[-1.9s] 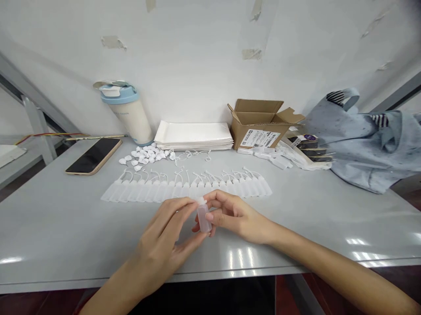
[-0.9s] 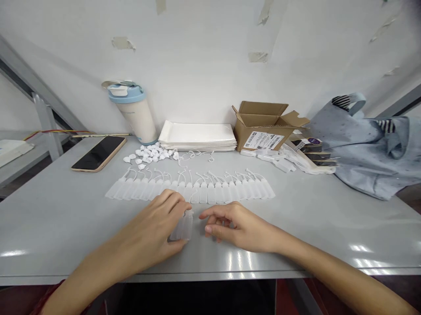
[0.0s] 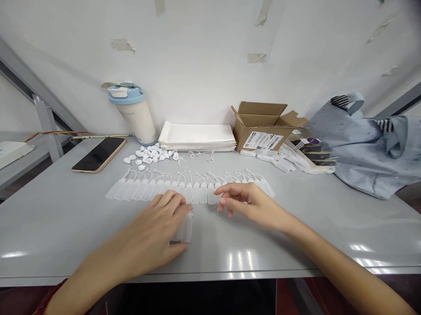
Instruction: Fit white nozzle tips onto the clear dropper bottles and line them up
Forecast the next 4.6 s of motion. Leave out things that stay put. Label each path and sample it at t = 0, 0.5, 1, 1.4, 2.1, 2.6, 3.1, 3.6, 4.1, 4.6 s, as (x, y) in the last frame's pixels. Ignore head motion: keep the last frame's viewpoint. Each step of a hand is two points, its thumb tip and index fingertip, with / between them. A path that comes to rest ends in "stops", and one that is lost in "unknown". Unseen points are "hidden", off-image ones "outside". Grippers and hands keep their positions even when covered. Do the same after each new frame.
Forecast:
clear dropper bottle: hidden hidden (269, 156) (265, 158) (246, 170) (230, 186) (221, 191) (224, 192) (224, 195) (223, 195)
white nozzle tip with tether: hidden hidden hidden (179, 147) (202, 169) (213, 180) (219, 180) (224, 183) (226, 186) (223, 190)
left hand: (183, 239)/(191, 221) (177, 176)/(176, 174) (178, 151)/(176, 145) (179, 142)/(177, 142) (206, 166)/(206, 168) (219, 179)/(217, 179) (219, 181)/(218, 183) (223, 184)/(222, 187) (227, 186)/(227, 190) (227, 193)/(227, 190)
right hand: (220, 201)/(213, 199) (261, 152)/(258, 154) (262, 156)/(262, 150) (261, 160)/(261, 155) (241, 171)/(237, 161) (227, 193)/(222, 175) (222, 200)/(220, 183) (221, 202)/(225, 190) (220, 204)/(228, 190) (223, 200)/(223, 190)

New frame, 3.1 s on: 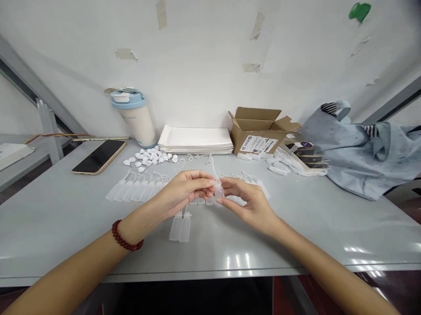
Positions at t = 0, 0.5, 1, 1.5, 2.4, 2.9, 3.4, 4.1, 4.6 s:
white nozzle tip with tether: (216, 181) (221, 184) (223, 187) (221, 190) (220, 189) (217, 192) (218, 190) (215, 187) (218, 185)
left hand: (217, 182)/(216, 184) (220, 185)/(220, 188) (224, 187)/(224, 191) (224, 194)/(224, 191) (222, 190)/(220, 192) (218, 189)/(215, 198) (217, 189)/(218, 197) (214, 183)/(213, 195) (217, 184)/(219, 187)
right hand: (219, 201)/(217, 184) (218, 202)/(222, 191) (217, 204)/(225, 190) (220, 200)/(220, 191) (219, 198)/(223, 191) (220, 204)/(218, 193) (222, 199)/(215, 187) (223, 197)/(214, 185) (223, 195)/(217, 184)

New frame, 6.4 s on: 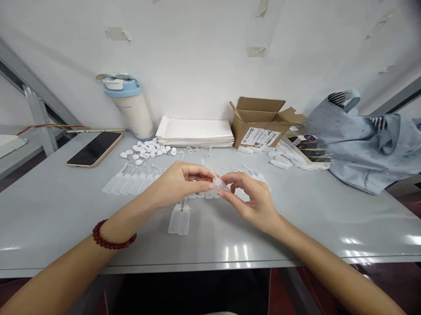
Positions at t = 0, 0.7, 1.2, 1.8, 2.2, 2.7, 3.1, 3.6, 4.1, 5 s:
clear dropper bottle: (222, 186) (213, 205) (210, 220) (195, 221) stops
white nozzle tip with tether: (216, 180) (215, 188) (211, 205) (196, 207) stops
clear dropper bottle: hidden hidden hidden hidden hidden hidden hidden (279, 160) (277, 163) (228, 180)
white nozzle tip with tether: hidden hidden hidden hidden hidden hidden hidden hidden (185, 151) (212, 173)
left hand: (218, 185)/(219, 182) (215, 216)/(220, 195) (213, 231)/(215, 210) (194, 231)/(197, 211) (193, 231)/(198, 213) (190, 195)/(189, 188) (189, 153)/(189, 147) (192, 164)/(192, 158) (186, 147)/(188, 157) (210, 172)/(209, 169)
right hand: (221, 191)/(221, 184) (210, 209)/(214, 193) (212, 220)/(213, 207) (236, 174)/(234, 173) (244, 165)/(242, 166) (255, 155)/(253, 154) (258, 153)/(259, 152) (277, 153)/(277, 151) (274, 159)/(275, 158) (227, 185)/(223, 168)

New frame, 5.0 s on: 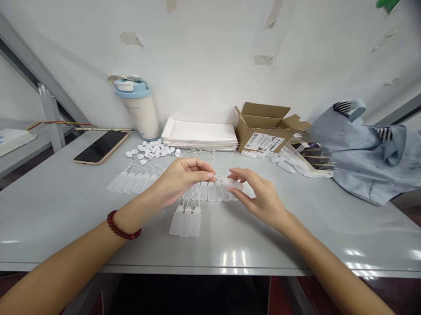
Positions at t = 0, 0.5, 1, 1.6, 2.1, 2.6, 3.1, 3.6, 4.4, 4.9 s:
clear dropper bottle: (232, 184) (229, 185) (231, 193) (238, 192) (231, 206) (217, 227) (209, 222) stops
white nozzle tip with tether: (216, 176) (221, 176) (226, 180) (231, 179) (224, 191) (213, 210) (207, 208) stops
left hand: (215, 175)/(213, 172) (216, 172)/(218, 172) (224, 185)/(229, 180) (229, 199)/(237, 182) (227, 216)/(232, 191) (215, 237)/(216, 214) (206, 231)/(209, 214) (207, 232)/(210, 215) (187, 162)/(189, 161) (198, 155)/(197, 148)
right hand: (231, 189)/(227, 172) (229, 191)/(225, 180) (228, 189)/(227, 180) (232, 189)/(236, 184) (224, 200)/(231, 197) (236, 177)/(235, 195) (241, 176)/(241, 192) (245, 175)/(244, 191) (254, 157)/(252, 162) (262, 156)/(262, 150)

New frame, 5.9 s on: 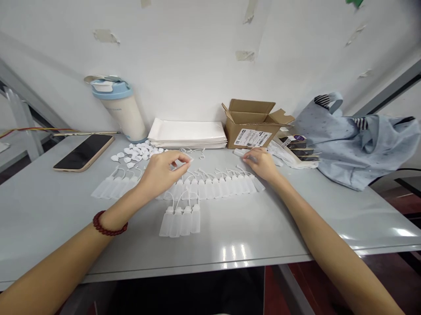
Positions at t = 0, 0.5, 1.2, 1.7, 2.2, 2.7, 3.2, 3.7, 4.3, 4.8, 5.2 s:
clear dropper bottle: (242, 154) (248, 156) (220, 182) (222, 188) (225, 185) (225, 187) (220, 209) (206, 220) stops
white nozzle tip with tether: (190, 161) (198, 167) (214, 173) (218, 176) (221, 173) (224, 172) (219, 192) (207, 204) stops
left hand: (190, 163)/(190, 165) (197, 168)/(197, 171) (209, 176)/(214, 180) (212, 181)/(223, 183) (218, 188)/(223, 181) (228, 202)/(224, 177) (219, 213)/(223, 198) (204, 230)/(210, 213) (204, 229)/(210, 214) (208, 228)/(212, 215) (239, 247)/(257, 229)
right hand: (241, 158)/(241, 153) (247, 155)/(245, 151) (220, 177)/(214, 176) (218, 182)/(213, 174) (224, 175)/(222, 174) (228, 174)/(228, 178) (221, 188)/(227, 196) (222, 182)/(222, 192) (221, 184)/(221, 192) (221, 185)/(221, 194) (223, 188)/(221, 197)

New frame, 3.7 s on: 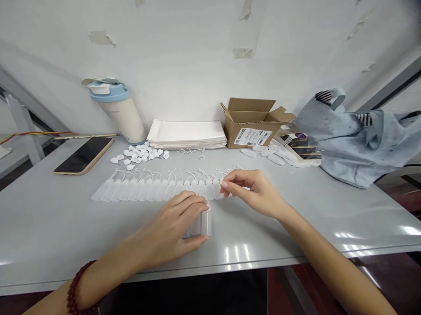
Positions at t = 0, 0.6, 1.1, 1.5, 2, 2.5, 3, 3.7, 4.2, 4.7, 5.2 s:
clear dropper bottle: hidden hidden hidden hidden hidden hidden hidden (269, 155) (271, 157) (235, 166) (215, 182)
left hand: (204, 232)/(210, 214) (204, 231)/(210, 216) (208, 230)/(212, 217) (239, 250)/(258, 231) (278, 286)/(282, 268) (268, 271)/(275, 255) (268, 263)/(275, 238) (201, 173)/(204, 167) (210, 158)/(208, 151) (201, 173)/(203, 176) (205, 181)/(207, 182)
right hand: (222, 183)/(222, 193) (220, 185)/(220, 193) (220, 186)/(221, 195) (223, 189)/(221, 198) (228, 187)/(222, 196) (232, 182)/(227, 191) (234, 180)/(229, 189) (268, 156)/(271, 152) (267, 157)/(270, 152) (235, 169)/(237, 165) (216, 189)/(222, 189)

